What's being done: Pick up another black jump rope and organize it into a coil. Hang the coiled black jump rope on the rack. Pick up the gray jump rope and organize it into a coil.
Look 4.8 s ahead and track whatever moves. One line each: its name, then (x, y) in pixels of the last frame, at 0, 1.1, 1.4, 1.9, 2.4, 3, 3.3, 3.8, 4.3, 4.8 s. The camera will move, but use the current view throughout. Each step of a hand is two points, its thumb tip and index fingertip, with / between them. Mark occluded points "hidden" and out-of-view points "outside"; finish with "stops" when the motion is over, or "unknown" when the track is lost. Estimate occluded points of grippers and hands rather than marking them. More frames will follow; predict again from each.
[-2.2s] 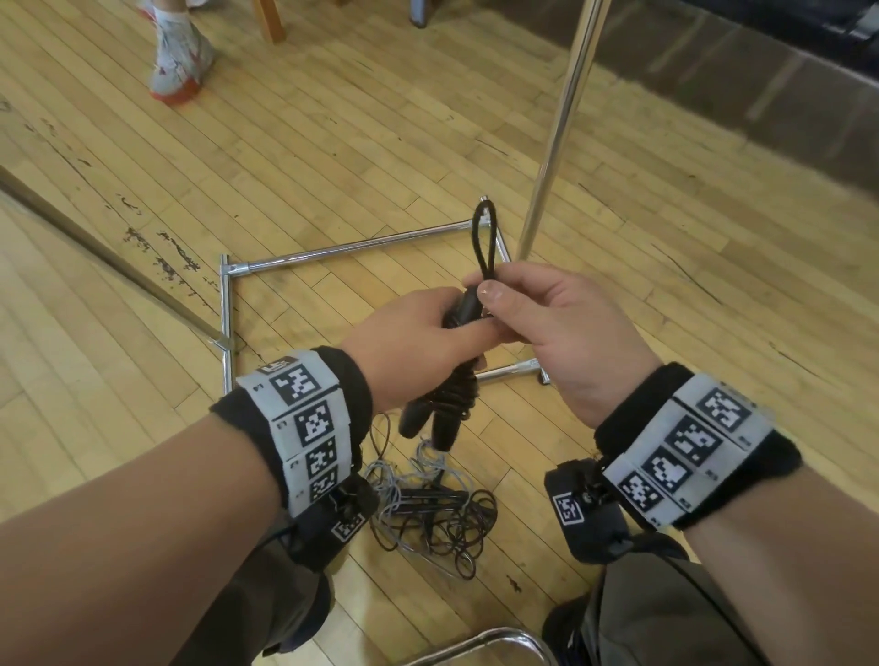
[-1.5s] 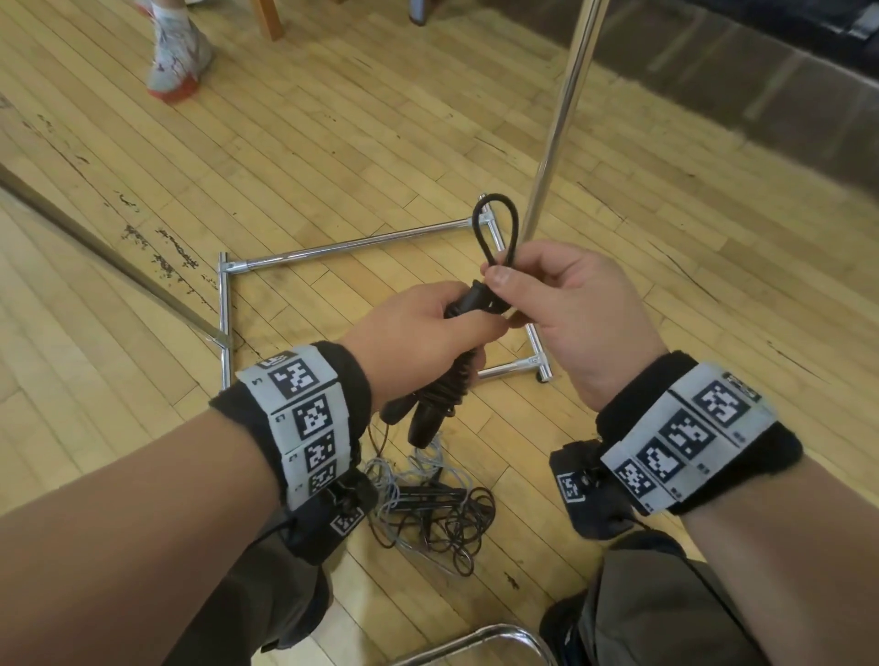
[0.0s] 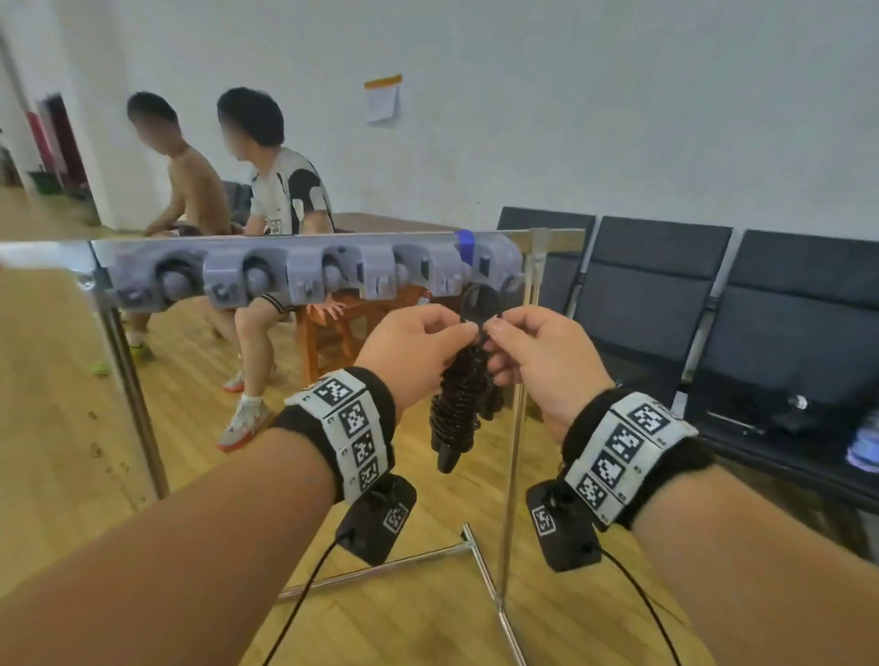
coiled black jump rope: (460, 391) (441, 388) hidden hidden hidden hidden hidden hidden hidden hidden
left hand: (473, 327)/(471, 345) (413, 428)/(411, 425) outside outside outside outside outside outside (478, 634)/(466, 656) (462, 607)/(467, 613)
right hand: (493, 323)/(483, 331) (467, 430)/(462, 438) (450, 623)/(453, 636) outside outside outside outside outside (489, 655)/outside (476, 663)/outside

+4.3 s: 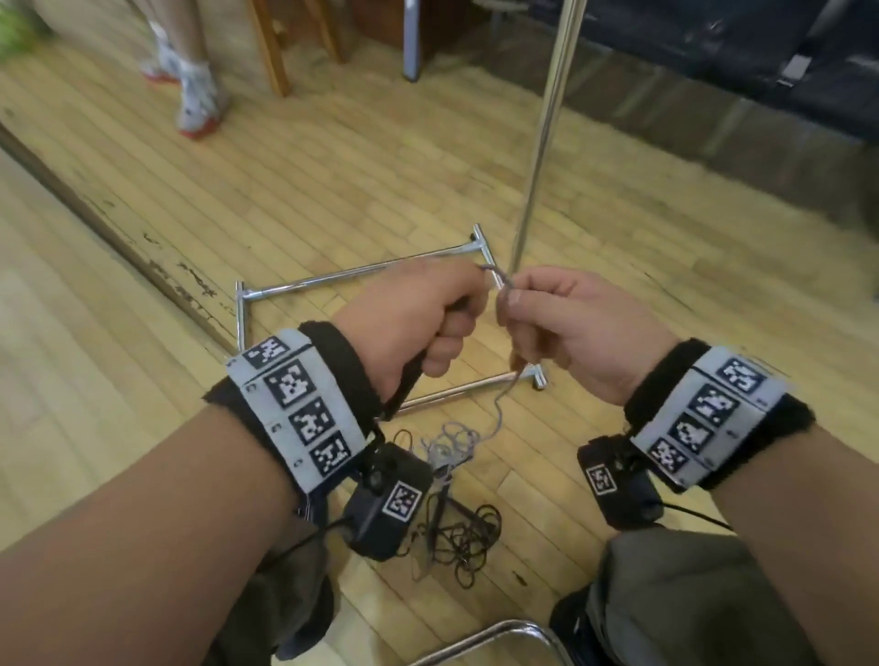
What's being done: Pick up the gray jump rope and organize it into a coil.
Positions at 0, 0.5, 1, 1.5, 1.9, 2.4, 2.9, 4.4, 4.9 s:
gray jump rope with black handles: (460, 426) (466, 344) (437, 300) (474, 305) (441, 290) (445, 316) (425, 293) (422, 289) (387, 263)
left hand: (484, 281)/(465, 301) (464, 262)/(470, 274) (415, 229)/(400, 257) (441, 292)/(456, 278) (456, 278)/(438, 300) (413, 285)/(425, 276) (471, 332)/(443, 342) (475, 334)/(497, 303) (346, 179)/(346, 205)
right hand: (500, 304)/(502, 325) (479, 325)/(483, 347) (480, 304)/(492, 330) (485, 336)/(494, 357) (491, 341)/(498, 355) (493, 356)/(500, 375) (465, 336)/(476, 356) (457, 352)/(465, 373) (514, 375)/(518, 393)

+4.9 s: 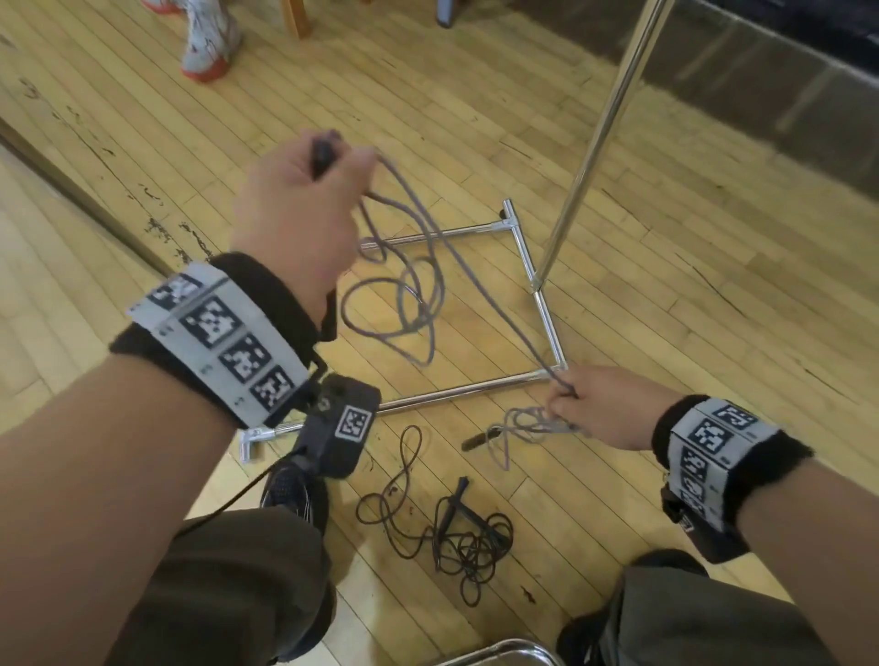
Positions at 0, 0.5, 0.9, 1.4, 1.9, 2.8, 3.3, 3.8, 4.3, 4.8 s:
gray jump rope with black handles: (426, 305) (508, 348) (476, 401) (426, 311) (489, 424) (465, 391) (493, 371) (488, 401) (504, 402) (491, 387)
left hand: (366, 147)/(364, 183) (502, 351)/(538, 321) (480, 267)/(453, 291) (362, 238)/(365, 250) (501, 349)/(468, 360) (464, 307)/(480, 301) (486, 270)/(459, 287) (480, 303)/(493, 295) (545, 355)/(538, 344) (491, 325)/(497, 328)
right hand: (553, 399)/(556, 421) (488, 372)/(508, 405) (505, 356)/(529, 388) (535, 390)/(557, 421) (490, 372)/(514, 401) (521, 385)/(537, 412) (518, 371)/(531, 397) (523, 382)/(545, 415) (536, 374)/(540, 384) (519, 335)/(529, 358)

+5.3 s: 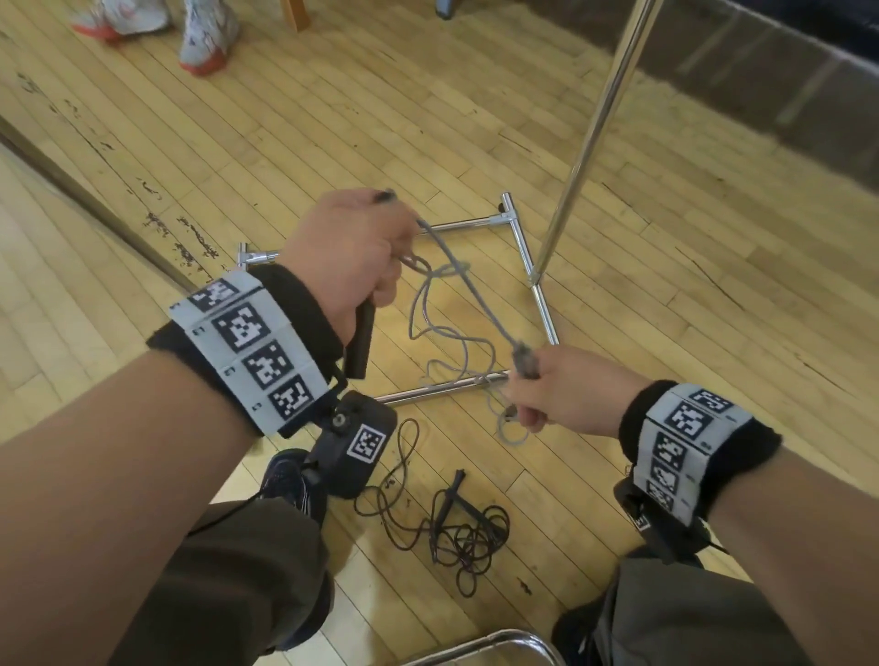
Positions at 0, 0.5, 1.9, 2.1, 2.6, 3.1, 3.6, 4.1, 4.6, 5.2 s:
gray jump rope with black handles: (453, 323) (428, 382) (467, 381) (466, 384) (455, 394) (457, 382) (452, 377) (460, 381) (431, 314) (498, 333)
left hand: (402, 225)/(407, 225) (418, 294)/(447, 252) (484, 349)/(477, 341) (487, 349)/(490, 342) (490, 346)/(476, 359) (478, 316)/(471, 331) (459, 339)/(443, 359) (451, 334)/(449, 348) (339, 206)/(355, 208) (507, 347)/(491, 347)
right hand: (507, 387)/(526, 420) (506, 380)/(522, 407) (523, 340)/(517, 334) (526, 339)/(516, 335) (483, 348)/(510, 360) (522, 345)/(517, 366) (536, 370)/(515, 363) (527, 330)/(528, 351) (577, 344)/(576, 373) (562, 265)/(540, 279)

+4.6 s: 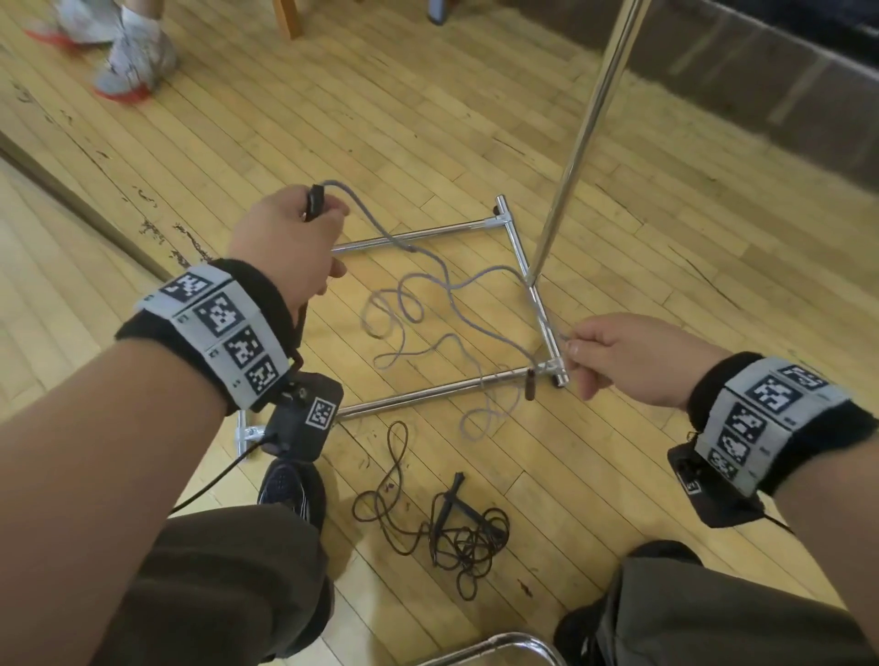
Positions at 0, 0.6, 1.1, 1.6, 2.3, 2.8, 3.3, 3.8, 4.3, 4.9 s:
gray jump rope with black handles: (426, 316) (492, 334) (486, 353) (465, 373) (501, 348) (488, 390) (468, 385) (468, 360) (457, 343) (481, 394)
left hand: (332, 210)/(348, 213) (502, 348)/(486, 348) (467, 370)/(451, 366) (399, 371)/(383, 384) (511, 397)/(493, 370) (506, 357)/(482, 372) (485, 322)/(465, 350) (481, 272)/(473, 303) (459, 217)/(446, 271) (494, 323)/(490, 329)
right hand: (571, 343)/(570, 372) (554, 265)/(531, 280) (579, 248)/(554, 270) (588, 279)/(586, 307) (635, 213)/(621, 224) (614, 228)/(605, 241) (575, 343)/(575, 349) (492, 317)/(530, 319) (496, 379)/(516, 392) (492, 354)/(479, 342)

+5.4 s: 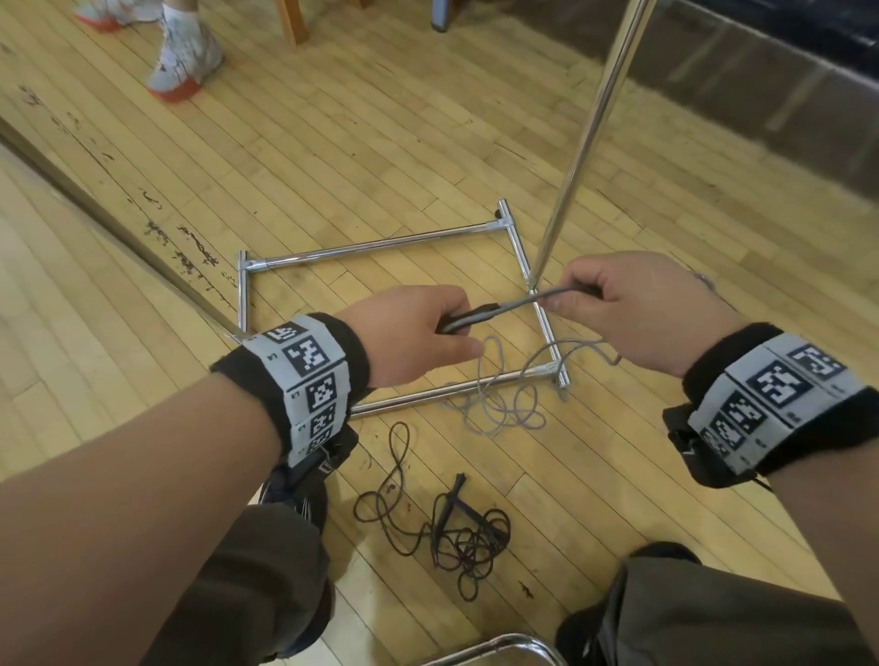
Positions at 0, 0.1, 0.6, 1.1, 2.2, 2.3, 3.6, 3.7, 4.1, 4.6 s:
gray jump rope with black handles: (497, 364) (497, 361) (495, 355) (421, 259) (448, 276) (456, 284) (501, 401) (507, 381) (495, 373) (543, 367)
left hand: (485, 342)/(453, 342) (482, 353)/(451, 344) (468, 289)/(458, 312) (243, 76)/(244, 103) (426, 209)/(428, 211) (437, 207)/(441, 205) (461, 411)/(457, 401) (484, 396)/(477, 380) (447, 364)/(449, 349) (540, 388)/(542, 363)
right hand: (544, 295)/(568, 319) (545, 296)/(570, 321) (543, 301)/(541, 337) (565, 388)/(574, 408) (468, 322)/(454, 340) (463, 315)/(451, 340) (521, 330)/(524, 347) (522, 314)/(525, 344) (504, 355)/(517, 373) (550, 300)/(545, 325)

